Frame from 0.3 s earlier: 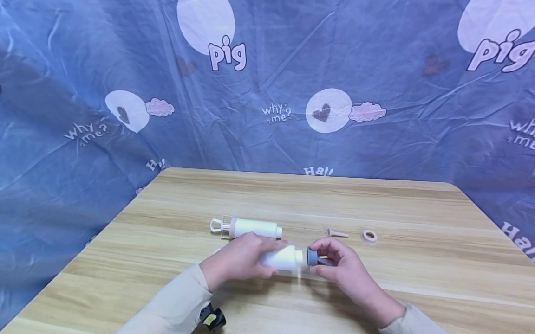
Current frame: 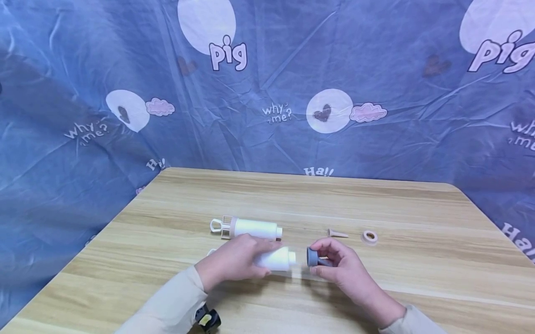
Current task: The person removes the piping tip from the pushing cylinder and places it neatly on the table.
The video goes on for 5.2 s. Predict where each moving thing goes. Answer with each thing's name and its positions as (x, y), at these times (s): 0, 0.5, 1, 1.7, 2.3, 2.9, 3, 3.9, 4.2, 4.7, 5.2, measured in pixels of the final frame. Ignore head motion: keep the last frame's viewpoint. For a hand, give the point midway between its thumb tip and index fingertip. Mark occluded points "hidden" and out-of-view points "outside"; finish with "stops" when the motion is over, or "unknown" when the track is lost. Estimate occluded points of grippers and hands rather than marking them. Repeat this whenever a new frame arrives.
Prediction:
white piping cylinder with blue-gray plunger cap: (268, 259) (259, 258) (253, 259) (250, 263) (251, 263) (251, 262) (251, 261) (244, 246) stops
blue-gray coupler ring: (312, 257) (312, 257) (312, 257) (310, 259) (310, 260) (309, 259) (309, 259) (305, 258) (304, 259) stops
left hand: (282, 262) (272, 261) (265, 261) (262, 266) (263, 266) (271, 263) (274, 262) (307, 264) (308, 264) (310, 265) (306, 263)

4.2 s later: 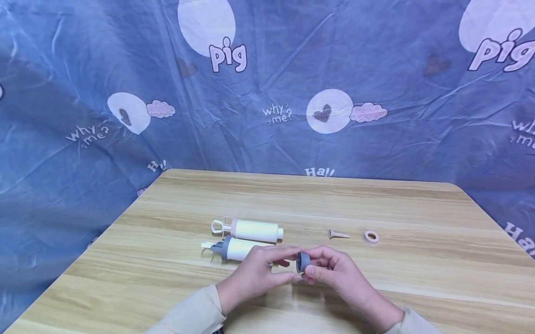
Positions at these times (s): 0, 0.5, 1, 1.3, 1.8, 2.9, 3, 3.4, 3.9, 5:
blue-gray piping tip: hidden hidden hidden (307, 263) (307, 260) (304, 263) (304, 263) (291, 262) (290, 265) (288, 265)
left hand: (307, 267) (309, 268) (305, 265) (300, 262) (297, 261) (299, 263) (299, 264) (302, 265) stops

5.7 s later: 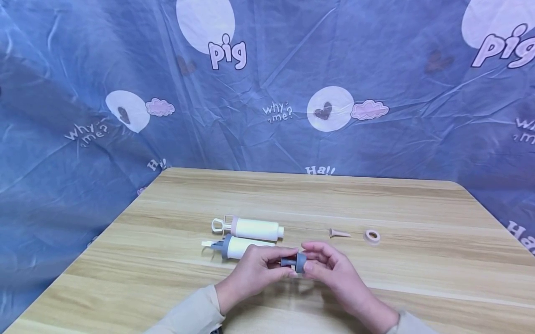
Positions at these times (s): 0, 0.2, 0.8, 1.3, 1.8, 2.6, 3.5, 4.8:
blue-gray coupler ring: (301, 263) (301, 261) (302, 262) (305, 261) (311, 260) (334, 251) (376, 252) (381, 261)
blue-gray piping tip: (288, 263) (288, 261) (290, 263) (293, 262) (297, 261) (314, 256) (341, 252) (343, 261)
left hand: (303, 266) (303, 265) (305, 265) (308, 265) (313, 263) (325, 262) (351, 258) (354, 266)
right hand: (308, 259) (306, 259) (305, 264) (308, 264) (314, 263) (339, 249) (379, 249) (381, 263)

